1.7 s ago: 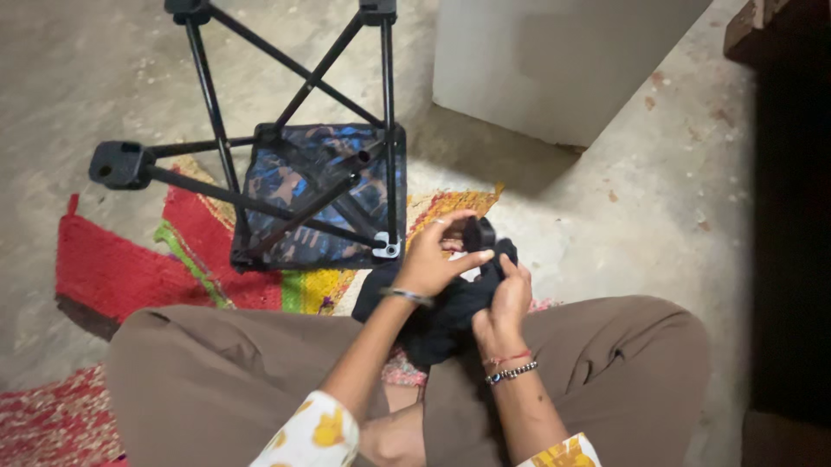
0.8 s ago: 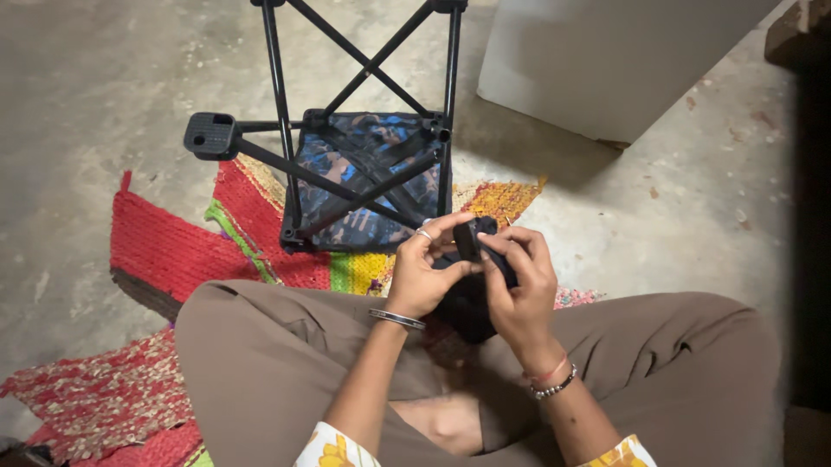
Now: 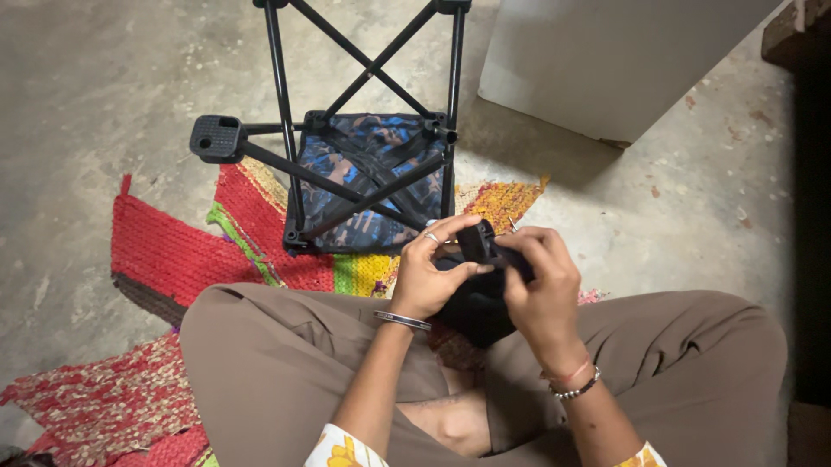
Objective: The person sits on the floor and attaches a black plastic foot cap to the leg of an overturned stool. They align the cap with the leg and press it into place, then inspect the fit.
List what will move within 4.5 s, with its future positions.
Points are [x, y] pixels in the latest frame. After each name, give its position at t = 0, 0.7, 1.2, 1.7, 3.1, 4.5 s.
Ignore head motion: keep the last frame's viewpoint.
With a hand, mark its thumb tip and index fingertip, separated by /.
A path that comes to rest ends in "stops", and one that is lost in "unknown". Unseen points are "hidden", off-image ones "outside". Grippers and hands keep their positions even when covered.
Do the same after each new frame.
left hand: [477, 268]/[476, 219] [479, 265]/[475, 222] [482, 267]/[472, 218] [479, 270]/[477, 221] [472, 264]/[455, 216] [459, 239]/[467, 219]
right hand: [514, 263]/[505, 240] [506, 262]/[500, 234] [505, 260]/[504, 244] [506, 255]/[499, 235] [518, 243]/[519, 214] [490, 245]/[488, 225]

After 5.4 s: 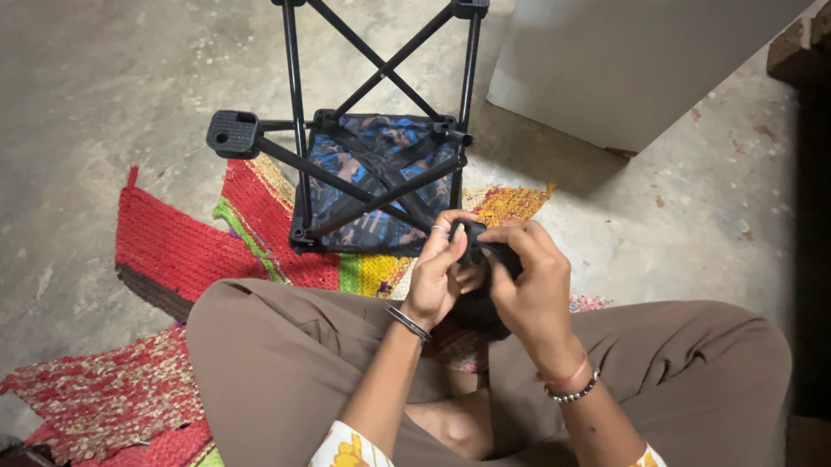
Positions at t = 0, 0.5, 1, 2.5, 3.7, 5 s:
right hand: [494, 254]/[488, 237] [498, 253]/[492, 237] [501, 247]/[502, 226] [495, 252]/[498, 239] [510, 243]/[504, 232] [487, 249]/[486, 238]

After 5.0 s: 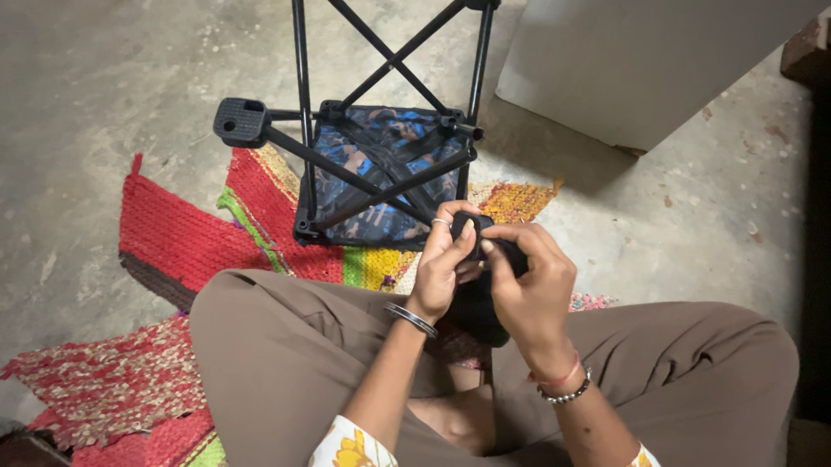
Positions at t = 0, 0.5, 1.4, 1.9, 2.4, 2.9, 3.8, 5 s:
black plastic foot cap: [473, 235] [472, 235] [462, 230] [472, 226] [479, 249] [477, 267] [449, 249] [465, 258]
black cloth: [480, 301] [482, 301] [474, 303] [479, 304] [491, 301] [479, 307] [461, 310] [466, 312]
left hand: [469, 227]/[471, 213] [458, 223]/[469, 213] [446, 213]/[457, 204] [452, 215]/[467, 208] [469, 221]/[481, 227] [473, 220]/[498, 227] [419, 215]/[464, 233] [447, 216]/[474, 245]
right hand: [493, 245]/[493, 233] [493, 248]/[496, 235] [474, 269]/[473, 253] [478, 259]/[492, 237] [499, 239]/[497, 225] [487, 253]/[494, 236] [452, 267]/[449, 236] [475, 252]/[478, 239]

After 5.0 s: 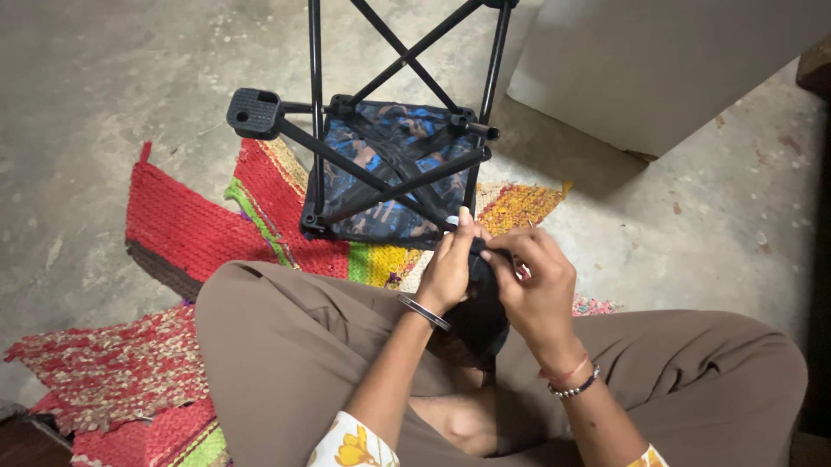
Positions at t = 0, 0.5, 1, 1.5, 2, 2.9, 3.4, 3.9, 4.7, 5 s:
black plastic foot cap: [476, 258] [462, 262] [460, 255] [446, 247] [451, 258] [454, 256] [439, 232] [455, 248] [448, 258] [444, 250]
black cloth: [478, 311] [473, 317] [466, 322] [472, 301] [474, 312] [458, 310] [476, 298] [479, 305] [466, 308] [454, 309]
left hand: [461, 215]/[487, 245] [446, 211]/[474, 251] [447, 214]/[475, 244] [406, 208]/[457, 238] [428, 208]/[462, 230] [438, 215]/[464, 242] [395, 206]/[438, 212] [420, 208]/[464, 229] [431, 220]/[455, 238] [423, 217]/[450, 230]
right hand: [489, 252]/[493, 240] [482, 278]/[468, 247] [473, 280]/[463, 246] [499, 263]/[501, 246] [481, 270]/[452, 243] [469, 278]/[458, 249] [517, 254]/[519, 238] [499, 258]/[514, 233] [468, 277]/[453, 253] [469, 283]/[453, 248]

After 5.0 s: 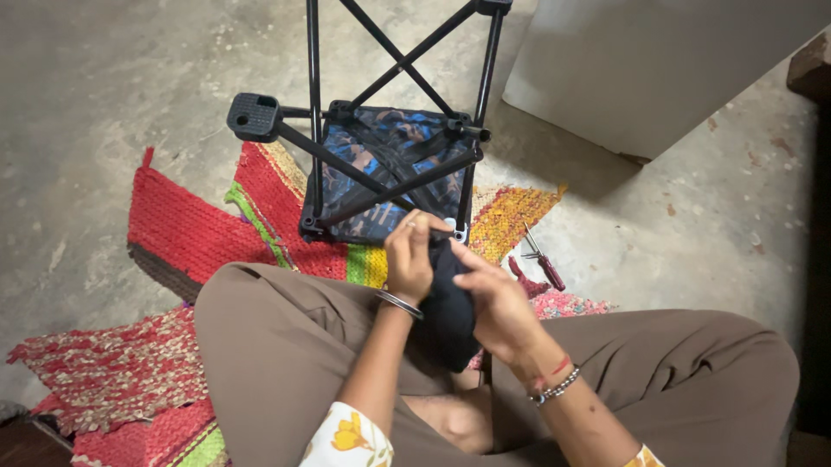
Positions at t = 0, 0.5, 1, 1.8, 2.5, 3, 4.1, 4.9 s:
black cloth: [449, 307] [468, 306] [462, 304] [467, 302] [453, 309] [453, 306] [461, 301] [446, 317]
left hand: [418, 216]/[445, 229] [435, 205]/[453, 248] [403, 211]/[425, 219] [399, 203]/[448, 230] [401, 200]/[445, 234] [420, 203]/[450, 238] [404, 196]/[447, 215] [412, 203]/[457, 230]
right hand: [464, 281]/[448, 247] [482, 274]/[452, 262] [480, 272]/[469, 247] [500, 249]/[499, 258] [469, 279]/[452, 250] [452, 299]/[445, 252] [500, 261]/[499, 242] [449, 275]/[445, 252]

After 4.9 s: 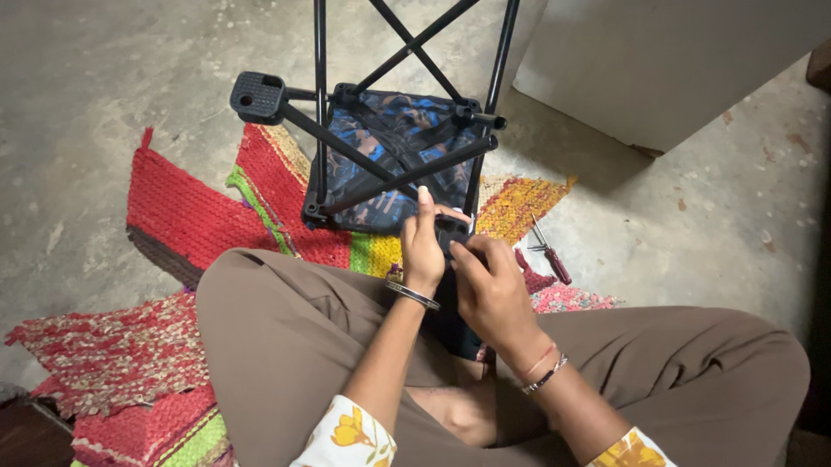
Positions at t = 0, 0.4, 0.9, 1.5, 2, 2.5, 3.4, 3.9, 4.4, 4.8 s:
black plastic foot cap: [449, 240] [445, 237] [454, 240] [455, 225] [474, 220] [482, 226] stops
black cloth: [452, 310] [453, 311] [464, 309] [479, 291] [488, 285] [472, 300] stops
left hand: [419, 194]/[464, 222] [410, 195]/[452, 217] [427, 202]/[463, 222] [419, 188]/[460, 196] [443, 188]/[487, 189] [466, 197]/[491, 203] [463, 198]/[482, 205] [462, 200]/[480, 203] [452, 196]/[479, 207] [467, 204]/[482, 204]
right hand: [456, 267]/[453, 244] [453, 266]/[445, 238] [460, 269]/[459, 249] [509, 254]/[505, 247] [519, 250]/[520, 226] [500, 255]/[497, 234] [482, 264]/[483, 231] [472, 263]/[478, 237] [471, 262]/[478, 236] [476, 262]/[482, 242]

